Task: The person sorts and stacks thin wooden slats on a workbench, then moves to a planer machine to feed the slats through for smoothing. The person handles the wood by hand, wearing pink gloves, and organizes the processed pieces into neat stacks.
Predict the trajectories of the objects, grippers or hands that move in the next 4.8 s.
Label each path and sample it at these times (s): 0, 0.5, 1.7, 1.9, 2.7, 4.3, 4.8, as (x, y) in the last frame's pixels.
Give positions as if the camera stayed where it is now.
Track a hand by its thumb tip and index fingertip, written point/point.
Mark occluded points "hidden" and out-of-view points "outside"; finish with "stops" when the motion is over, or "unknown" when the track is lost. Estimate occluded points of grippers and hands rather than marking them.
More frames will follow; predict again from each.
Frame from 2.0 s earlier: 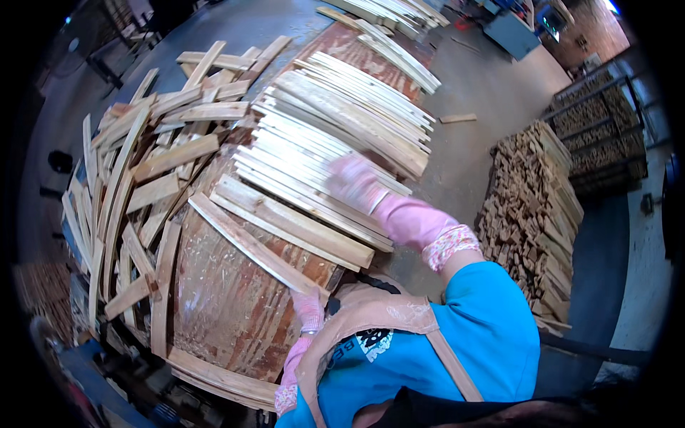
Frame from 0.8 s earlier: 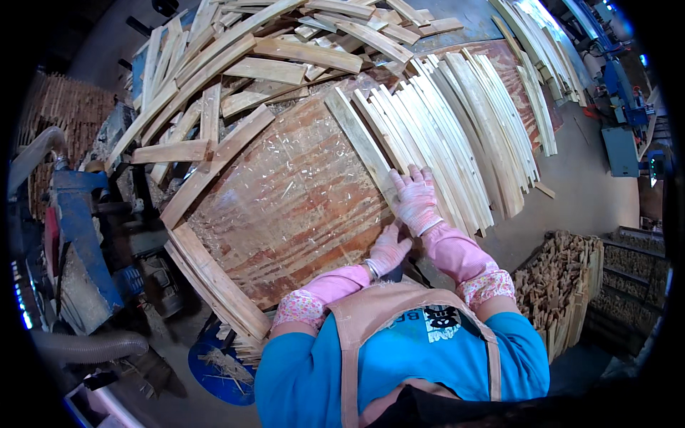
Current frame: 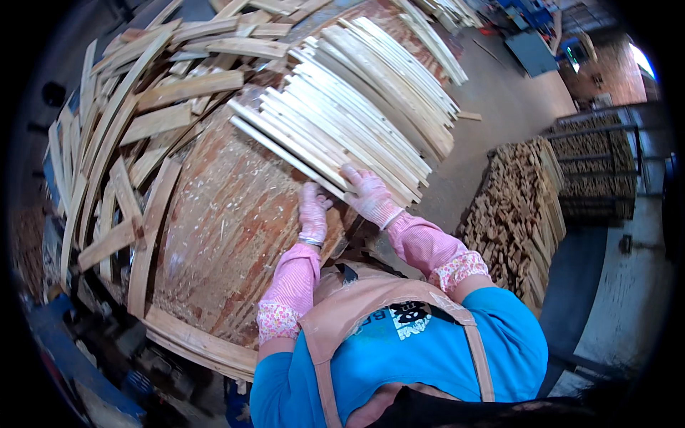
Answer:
bunch of pale slats on edge: (342, 134) (342, 134) (342, 134) (346, 140) (311, 159) (301, 171) (322, 136)
pale wooden slat: (291, 160) (295, 177) (313, 173) (312, 173) (271, 175) (273, 205) (299, 163)
left hand: (310, 183)/(321, 183) (296, 186)/(312, 187) (314, 191)/(295, 181) (326, 190)/(298, 177) (274, 165)/(264, 155) (289, 226)/(275, 206) (315, 187)/(300, 174)
right hand: (348, 194)/(344, 172) (347, 198)/(349, 177) (342, 201)/(346, 194) (380, 182)/(384, 176) (327, 135)/(332, 124) (362, 154)/(354, 145) (363, 177)/(357, 154)

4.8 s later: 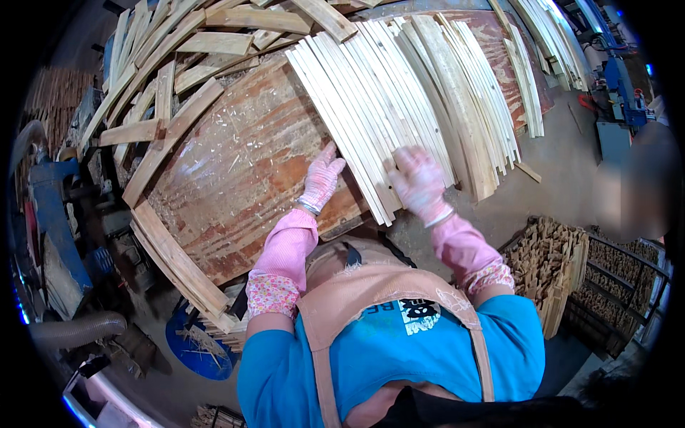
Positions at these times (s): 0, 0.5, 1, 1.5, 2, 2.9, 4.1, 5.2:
bunch of pale slats on edge: (369, 118) (377, 103) stops
pale wooden slat: (334, 134) (332, 125) (339, 163) (352, 174) (339, 164) (345, 136) (317, 134) (333, 127)
pale wooden slat: hidden (340, 122) (358, 142) (480, 122) (467, 96) (489, 66) hidden hidden
wide pinkish slat: (171, 139) (171, 139) (171, 139) (171, 139) (171, 139) (171, 139) (181, 135) (368, 105)
left hand: (341, 163)/(334, 144) (311, 52)/(296, 49) (353, 95)/(353, 95) (353, 150)/(336, 140) (322, 124)/(321, 122) (265, 121)/(246, 123) (163, 170)/(151, 147) (194, 118)/(165, 110)
right hand: (389, 177)/(394, 152) (361, 200)/(372, 172) (361, 185)/(375, 158) (510, 124)/(512, 100) (524, 137)/(531, 128) (499, 89)/(503, 86) (328, 170)/(342, 155) (368, 138)/(383, 124)

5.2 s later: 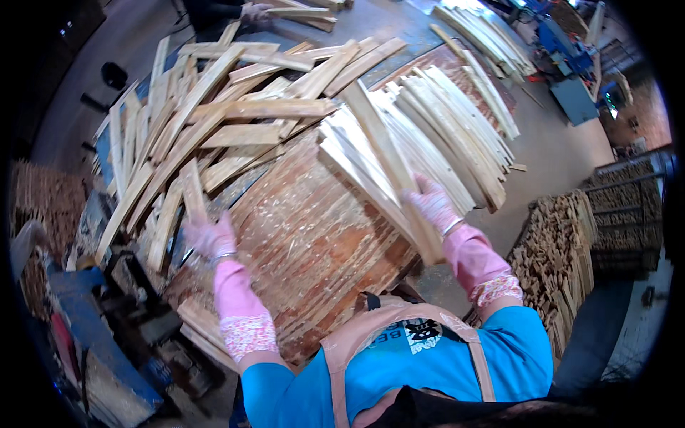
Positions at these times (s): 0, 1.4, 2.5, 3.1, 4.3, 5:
wide pinkish slat: (391, 166) (349, 207) hidden hidden hidden hidden
light tan slat: (194, 198) (330, 208) (420, 138) (468, 137) hidden hidden
tan wooden slat: hidden (195, 203) (188, 238) (293, 214) (352, 194) (356, 202)
pale wooden slat: hidden (212, 141) (212, 141) (301, 158) (358, 187) (364, 196)
wide brown slat: (268, 108) (268, 108) (268, 108) (268, 108) (268, 108) (305, 190)
left hand: (226, 214)/(191, 212) (340, 212)/(335, 207) (260, 209)/(250, 207) (342, 246)/(344, 238) (281, 176)/(268, 157) (311, 207)/(320, 208)
right hand: (403, 193)/(406, 178) (406, 204)/(393, 173) (456, 171)/(460, 155) (315, 209)/(324, 200) (385, 239)/(385, 213) (331, 218)/(339, 202)

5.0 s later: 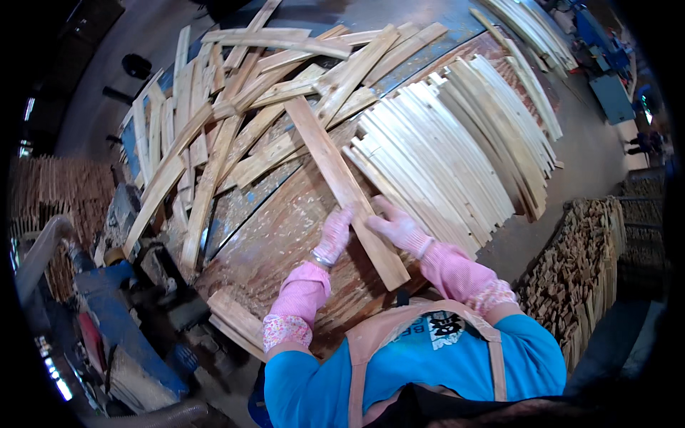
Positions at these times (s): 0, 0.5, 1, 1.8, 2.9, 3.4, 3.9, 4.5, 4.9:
wide brown slat: (345, 193) (491, 119) (505, 135) stops
knotty pale slat: (353, 77) (357, 71) (370, 91) (391, 204) hidden hidden hidden hidden hidden
knotty pale slat: (289, 142) (289, 142) (289, 142) (295, 101) (392, 238) stops
yellowish wooden slat: hidden hidden hidden hidden (387, 185) (491, 144) (460, 183) (455, 218) (425, 233)
orange-streaked slat: (209, 190) (209, 190) (209, 190) (209, 190) (209, 190) (225, 173) (270, 229) (358, 226) (352, 225)
left hand: (349, 206)/(358, 207) (336, 121)/(316, 105) (361, 148)/(365, 152) (265, 156)/(255, 146) (355, 263)/(353, 246) (225, 229)/(197, 222) (299, 261)/(304, 262) (397, 259)/(404, 240) (380, 259)/(391, 236)
right hand: (370, 220)/(378, 202) (527, 151)/(525, 146) (444, 157)/(446, 141) (432, 258)/(442, 243) (397, 220)/(377, 197) (504, 187)/(522, 163) (476, 200)/(477, 185) (467, 236)/(470, 220) (440, 249)/(444, 231)

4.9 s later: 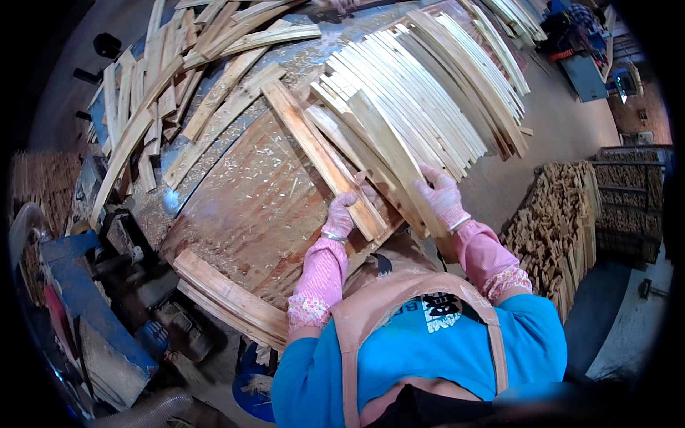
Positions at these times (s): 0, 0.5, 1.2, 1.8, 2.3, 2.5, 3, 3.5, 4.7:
yellowish wooden slat: (398, 169) (355, 183) (354, 140) (342, 135) (372, 147) (382, 172) (371, 167) (358, 178) hidden
orange-streaked slat: (321, 158) (288, 182) (344, 140) (330, 138) (355, 143) (431, 61) (473, 46) (484, 58) hidden
golden wooden slat: (225, 86) (225, 86) (225, 86) (225, 86) (225, 86) (225, 86) (225, 86) (225, 86) (257, 223)
left hand: (352, 197)/(362, 176) (325, 218)/(324, 201) (415, 214)/(381, 188) (377, 209)/(375, 183) (370, 206)/(366, 183) (388, 196)/(371, 171) (386, 190)/(367, 180) (269, 132)/(251, 125) (302, 288)/(280, 283)
right hand: (415, 184)/(418, 168) (371, 197)/(371, 193) (383, 183)/(389, 156) (377, 193)/(369, 174) (388, 183)/(382, 163) (465, 108)/(461, 90) (498, 71)/(494, 62) (502, 79)/(502, 67) (391, 192)/(388, 184)

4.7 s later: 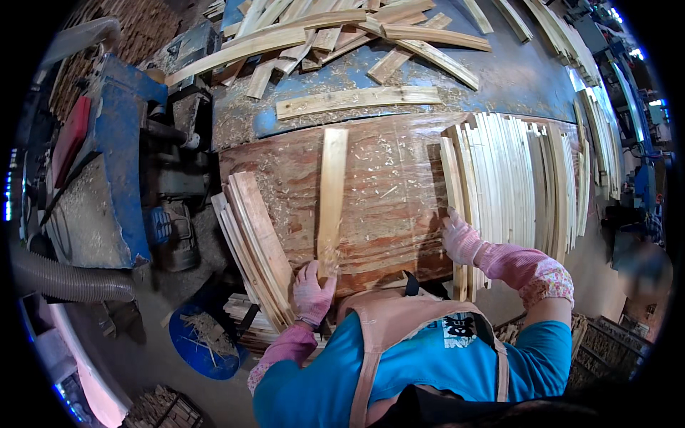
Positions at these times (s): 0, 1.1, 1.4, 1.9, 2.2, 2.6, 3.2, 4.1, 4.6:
knotty pale slat: (359, 101) (398, 147) (441, 164) (441, 157) (441, 157) hidden hidden hidden hidden
long yellowish slat: (236, 53) (236, 53) (236, 53) (236, 53) (241, 54) (258, 45) (309, 37) (493, 120) (552, 189)
long brown slat: (300, 24) (300, 24) (300, 24) (300, 24) (300, 24) (300, 24) (300, 24) (315, 57) (407, 139)
left hand: (331, 277)/(314, 261) (374, 179)/(376, 188) (273, 63)/(273, 76) (292, 51)/(296, 56) (246, 54)/(252, 61) (295, 61)/(294, 64) (327, 47)/(324, 45) (287, 105)/(272, 95) (361, 200)/(345, 180)
right hand: (452, 246)/(451, 238) (388, 165)/(392, 165) (450, 234)/(460, 219) (458, 195)/(471, 178) (413, 167)/(413, 146) (407, 107)/(413, 86) (380, 82)/(387, 55) (486, 185)/(492, 182) (541, 232)/(547, 223)

